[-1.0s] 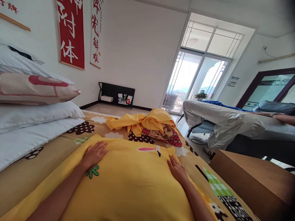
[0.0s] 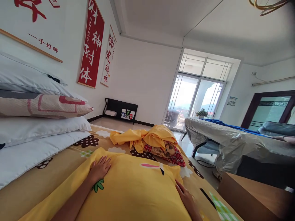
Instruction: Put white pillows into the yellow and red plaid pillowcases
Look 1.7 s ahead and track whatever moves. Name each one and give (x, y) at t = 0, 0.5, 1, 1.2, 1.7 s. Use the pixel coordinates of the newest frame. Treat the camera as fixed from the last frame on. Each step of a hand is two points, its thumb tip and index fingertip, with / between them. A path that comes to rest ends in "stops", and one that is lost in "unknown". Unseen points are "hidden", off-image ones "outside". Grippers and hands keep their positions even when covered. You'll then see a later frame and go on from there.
yellow pillow with carrot print: (129, 189) (129, 188) (129, 191) (129, 191) (128, 183)
left hand: (109, 165)/(110, 159) (104, 174)/(108, 167) (117, 162)/(116, 147) (136, 137)/(135, 127) (109, 153)/(108, 155)
right hand: (176, 185)/(174, 180) (177, 198)/(173, 189) (182, 200)/(180, 184) (164, 151)/(165, 141) (166, 172)/(164, 172)

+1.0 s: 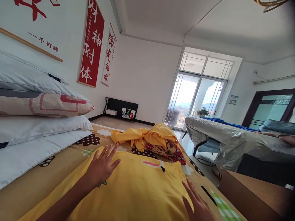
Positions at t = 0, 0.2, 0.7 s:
yellow pillow with carrot print: (131, 190) (131, 190) (130, 180)
left hand: (119, 160)/(117, 145) (138, 136)/(136, 126) (110, 152)/(109, 154)
right hand: (184, 198)/(181, 182) (165, 149)/(166, 139) (167, 170)/(165, 170)

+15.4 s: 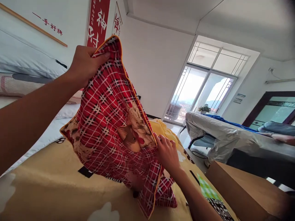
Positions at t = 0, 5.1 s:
red plaid pillowcase: (120, 132) (127, 175)
left hand: (111, 57)/(108, 58) (74, 184)/(80, 172)
right hand: (160, 147)/(155, 135) (122, 199)/(128, 187)

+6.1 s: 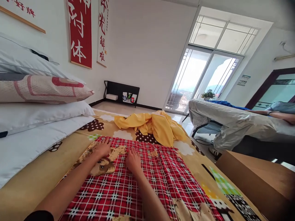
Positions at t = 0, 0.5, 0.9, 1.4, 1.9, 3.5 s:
red plaid pillowcase: (136, 181) (133, 169) (136, 168) (133, 170) (141, 177) (124, 167)
left hand: (111, 147)/(112, 142) (108, 142)/(106, 139) (112, 143)/(114, 139) (109, 143)/(108, 139) (104, 181)/(108, 169) unknown
right hand: (128, 156)/(129, 149) (140, 146)/(141, 143) (123, 143)/(124, 138) (146, 150)/(147, 146) outside/(164, 204) (169, 152)/(168, 149)

